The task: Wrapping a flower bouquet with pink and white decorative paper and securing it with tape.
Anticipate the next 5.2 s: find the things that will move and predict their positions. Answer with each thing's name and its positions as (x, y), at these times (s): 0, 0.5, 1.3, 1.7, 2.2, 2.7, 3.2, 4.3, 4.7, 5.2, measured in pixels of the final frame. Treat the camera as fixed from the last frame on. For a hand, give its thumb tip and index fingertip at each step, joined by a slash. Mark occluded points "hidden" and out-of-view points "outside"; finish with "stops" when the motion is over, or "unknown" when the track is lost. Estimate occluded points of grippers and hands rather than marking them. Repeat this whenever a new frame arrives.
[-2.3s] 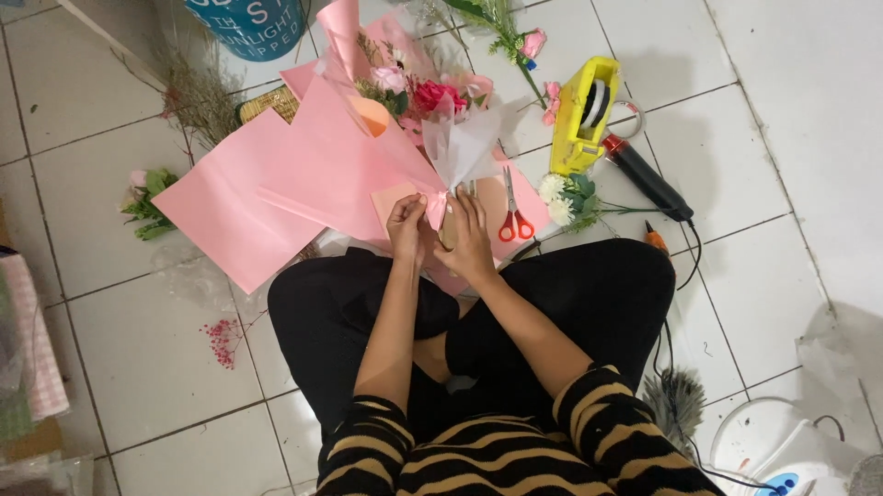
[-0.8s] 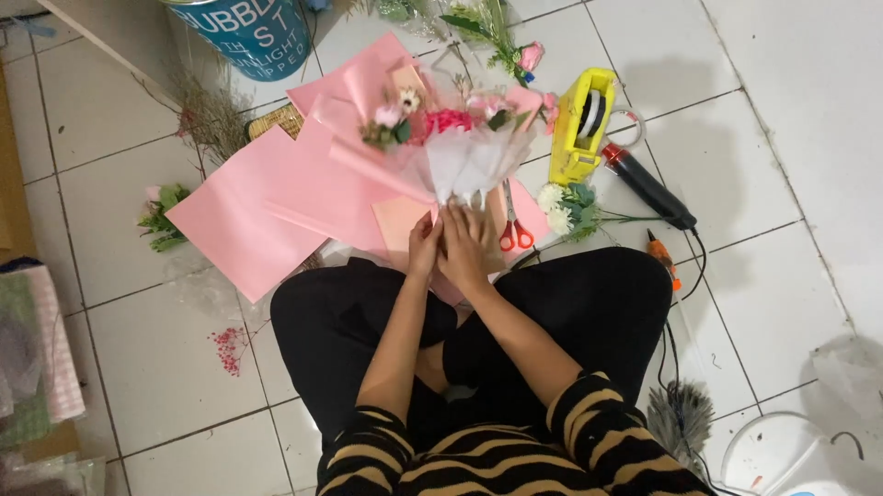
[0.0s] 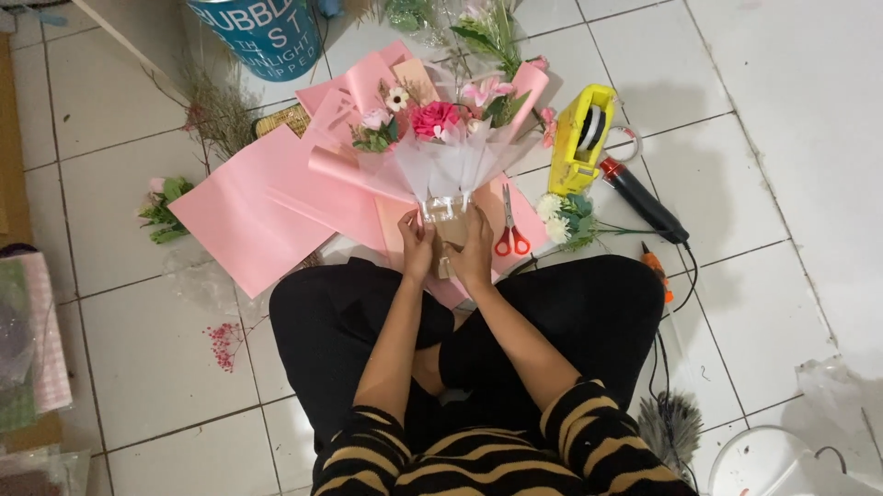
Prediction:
flower bouquet with cardboard base: (441, 149) (426, 158) (502, 83) (528, 88) (521, 130) stops
peach paper sheet: (395, 220) (395, 220) (436, 228) (445, 218) (418, 211) (429, 206) (347, 226) (288, 222) (310, 219) (312, 202)
large pink paper sheet: (339, 186) (339, 186) (339, 186) (339, 186) (339, 186) (295, 174) (309, 170) (249, 151) (258, 152) (258, 152)
large pink paper sheet: (255, 211) (255, 211) (255, 211) (255, 211) (255, 211) (255, 211) (255, 211) (226, 232) stops
left hand: (434, 225)/(415, 210) (434, 233)/(409, 217) (392, 223)/(369, 203) (396, 233)/(390, 195) (369, 224)/(350, 204) (331, 221)/(283, 217) (415, 253)/(406, 210) (356, 205)/(353, 196) (392, 222)/(380, 206) (390, 226)/(389, 196)
right hand: (443, 248)/(471, 203) (435, 260)/(458, 207) (488, 207)/(520, 161) (495, 209)/(530, 170) (453, 221)/(460, 194) (441, 249)/(464, 211) (446, 241)/(460, 208) (492, 224)/(486, 206) (457, 240)/(457, 214) (476, 230)/(479, 215)

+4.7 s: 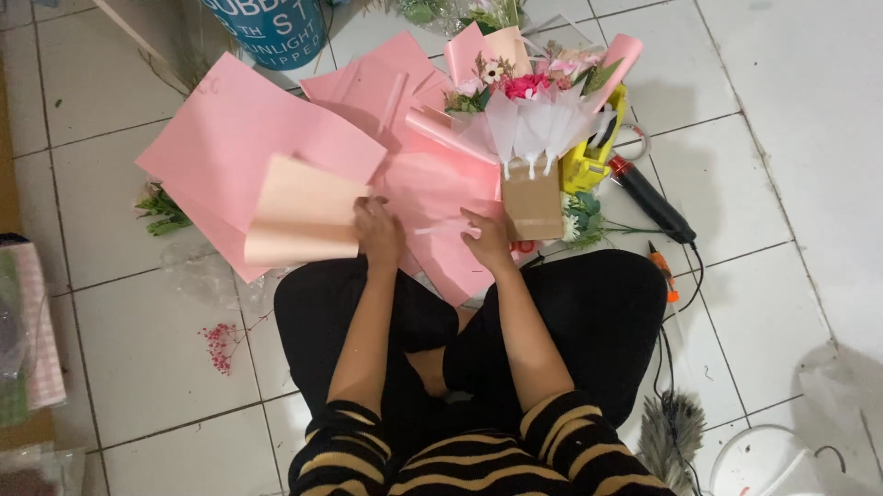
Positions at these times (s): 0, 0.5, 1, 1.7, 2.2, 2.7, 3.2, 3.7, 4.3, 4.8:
peach paper sheet: (309, 212) (312, 195) (312, 195) (267, 211) (284, 206) (246, 217) (234, 232) stops
large pink paper sheet: (259, 146) (259, 146) (259, 146) (237, 132) (239, 139) (217, 142) (229, 154) stops
clear white-edged cellophane sheet: (439, 193) (439, 186) (437, 188) (446, 185) (441, 192) (441, 192) (434, 196) (425, 193) (410, 193) (389, 205)
left hand: (393, 217)/(381, 200) (390, 221)/(390, 190) (392, 232)/(380, 186) (379, 236)/(371, 182) (375, 207)/(390, 194) (313, 199)/(314, 176) (404, 224)/(405, 194) (376, 223)/(370, 186) (358, 212)/(346, 197) (310, 206)/(305, 207)
right hand: (459, 236)/(459, 209) (478, 226)/(480, 210) (459, 228)/(463, 186) (451, 240)/(456, 210) (459, 239)/(460, 212) (449, 249)/(449, 211) (464, 213)/(458, 189) (424, 254)/(413, 230) (438, 226)/(455, 211) (436, 241)/(443, 210)

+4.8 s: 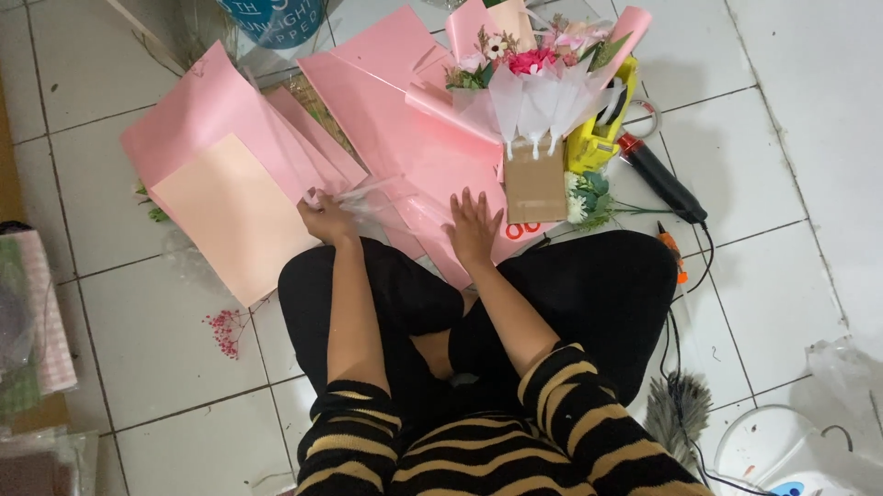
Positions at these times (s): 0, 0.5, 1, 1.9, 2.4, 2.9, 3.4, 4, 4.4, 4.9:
small pink paper sheet: (317, 139) (317, 139) (317, 139) (317, 139) (317, 139) (317, 139) (317, 139) (317, 139) (317, 139) (306, 114)
clear white-edged cellophane sheet: (397, 190) (409, 157) (402, 116) (420, 160) (421, 180) (427, 184) (428, 184) (437, 195) (429, 201) (429, 202)
left hand: (317, 192)/(311, 193) (343, 197)/(336, 188) (324, 188)/(303, 178) (388, 198)/(367, 187) (383, 232)/(371, 203) (369, 203)/(365, 192) (450, 219)/(459, 205) (476, 248)/(469, 247) (371, 218)/(363, 213) (365, 223)/(350, 188)
right hand: (445, 227)/(453, 195) (499, 185)/(504, 167) (491, 178)/(490, 167) (487, 202)/(502, 169) (457, 229)/(471, 182) (472, 206)/(499, 168) (446, 247)/(444, 199) (464, 196)/(486, 189) (482, 172)/(499, 181) (465, 205)/(479, 188)

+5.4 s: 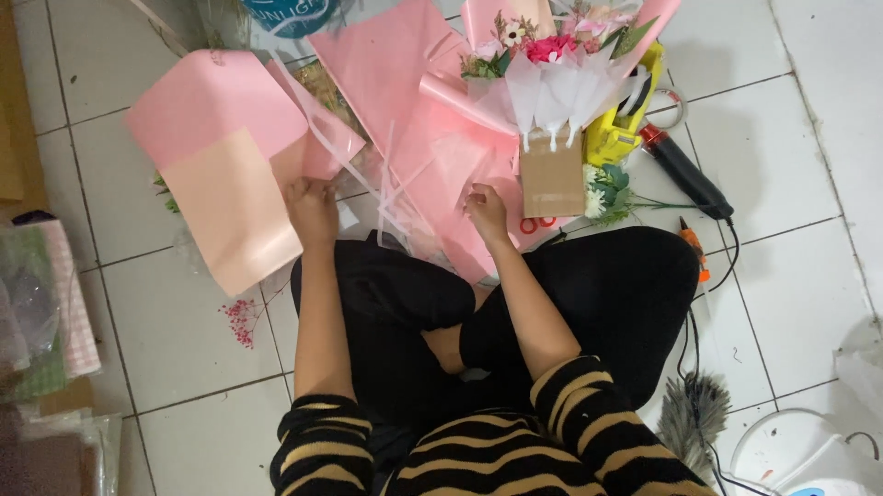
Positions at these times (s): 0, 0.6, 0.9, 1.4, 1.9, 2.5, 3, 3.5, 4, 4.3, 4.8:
flower bouquet with cardboard base: (550, 94) (550, 94) (550, 94) (550, 94) (550, 94) (550, 94) (567, 73) (581, 13) (538, 31) (549, 47) (552, 57)
peach paper sheet: (232, 209) (223, 211) (211, 222) (243, 206) stops
large pink paper sheet: (218, 124) (219, 127) (197, 126) (229, 128) stops
small pink paper sheet: (320, 131) (317, 124) (283, 114) (303, 121) (311, 121) stops
clear white-edged cellophane sheet: (435, 193) (433, 187) (435, 189) (437, 187) (442, 189) (450, 183) (441, 186) stops
clear white-edged cellophane sheet: (338, 124) (338, 124) (338, 124) (338, 84) (295, 136) (295, 150) stops
left hand: (333, 188)/(329, 191) (344, 183)/(340, 170) (286, 167)/(279, 163) (310, 141)/(310, 149) (312, 189)/(316, 187) (440, 208)/(440, 180) (433, 229)/(403, 176) (468, 247)/(471, 193) (445, 229)/(453, 187) (459, 229)/(470, 204) (469, 242)/(473, 209)
right hand: (466, 199)/(474, 183) (459, 210)/(464, 204) (467, 180)/(474, 176) (480, 177)/(475, 180) (467, 190)/(506, 162) (462, 192)/(484, 163) (522, 178)/(576, 138) (540, 114)/(609, 62) (500, 131)/(552, 103) (521, 153)/(570, 120) (531, 159)/(556, 119)

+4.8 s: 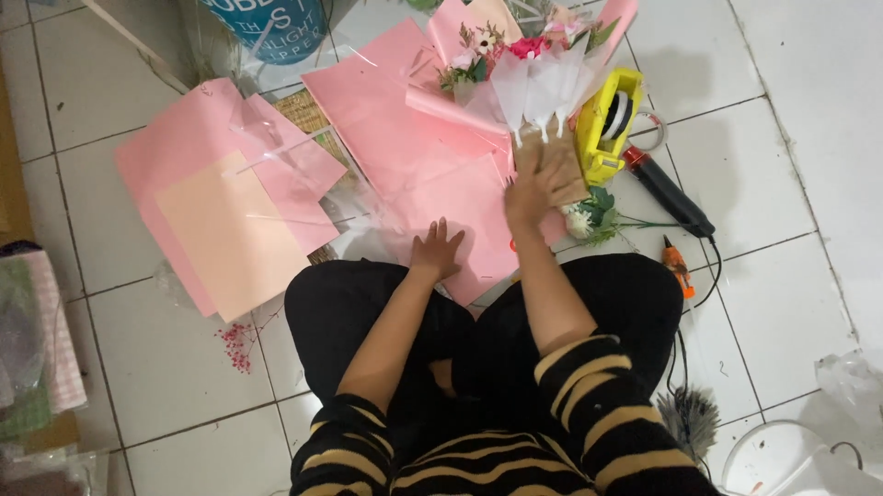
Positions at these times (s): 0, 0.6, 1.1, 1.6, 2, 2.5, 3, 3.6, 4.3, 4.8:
clear white-edged cellophane sheet: (430, 207) (426, 212) (440, 210) (456, 163) (437, 198) (445, 198) (421, 203) (436, 189) stops
clear white-edged cellophane sheet: (287, 174) (287, 174) (287, 174) (287, 174) (284, 173) (230, 160) (331, 177) hidden hidden hidden
left hand: (458, 266)/(461, 232) (416, 217)/(393, 192) (424, 228)/(414, 206) (384, 213)/(350, 207) (355, 206)/(330, 182) (321, 221)/(296, 199) (388, 214)/(325, 198) (417, 227)/(397, 199) (416, 231)/(397, 212) (424, 243)/(424, 233)
right hand: (516, 185)/(539, 148) (439, 248)/(434, 215) (466, 225)/(489, 188) (517, 193)/(522, 179) (480, 230)/(486, 215) (483, 230)/(509, 197) (420, 257)/(422, 204) (479, 210)/(477, 199) (496, 206)/(486, 211) (480, 214)/(492, 196)

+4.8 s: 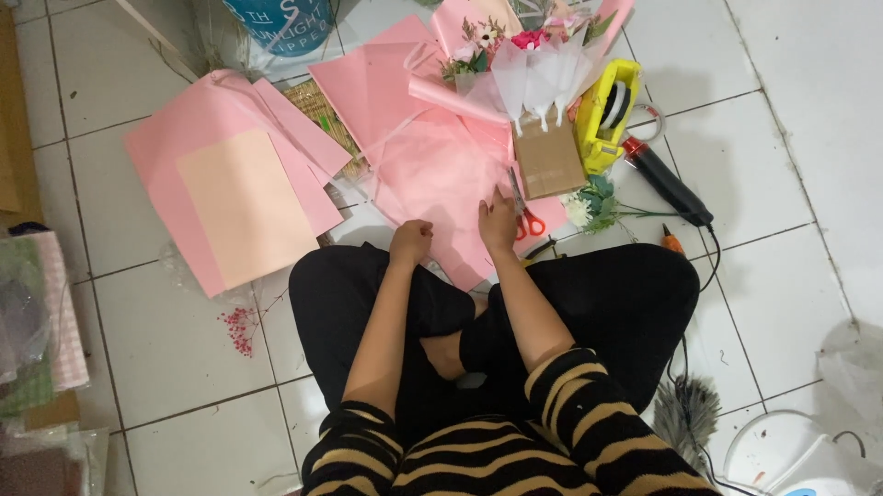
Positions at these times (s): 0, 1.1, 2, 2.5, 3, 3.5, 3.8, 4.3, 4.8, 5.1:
left hand: (429, 234)/(429, 224) (425, 221)/(425, 206) (442, 225)/(446, 194) stops
right hand: (484, 204)/(496, 187) (456, 244)/(438, 221) (450, 217)/(447, 189) (447, 219)/(443, 191) (494, 175)/(502, 149) (596, 139)/(605, 140) (596, 157)/(604, 168) (604, 156)/(601, 156) (445, 215)/(459, 187) (438, 220)/(453, 200)

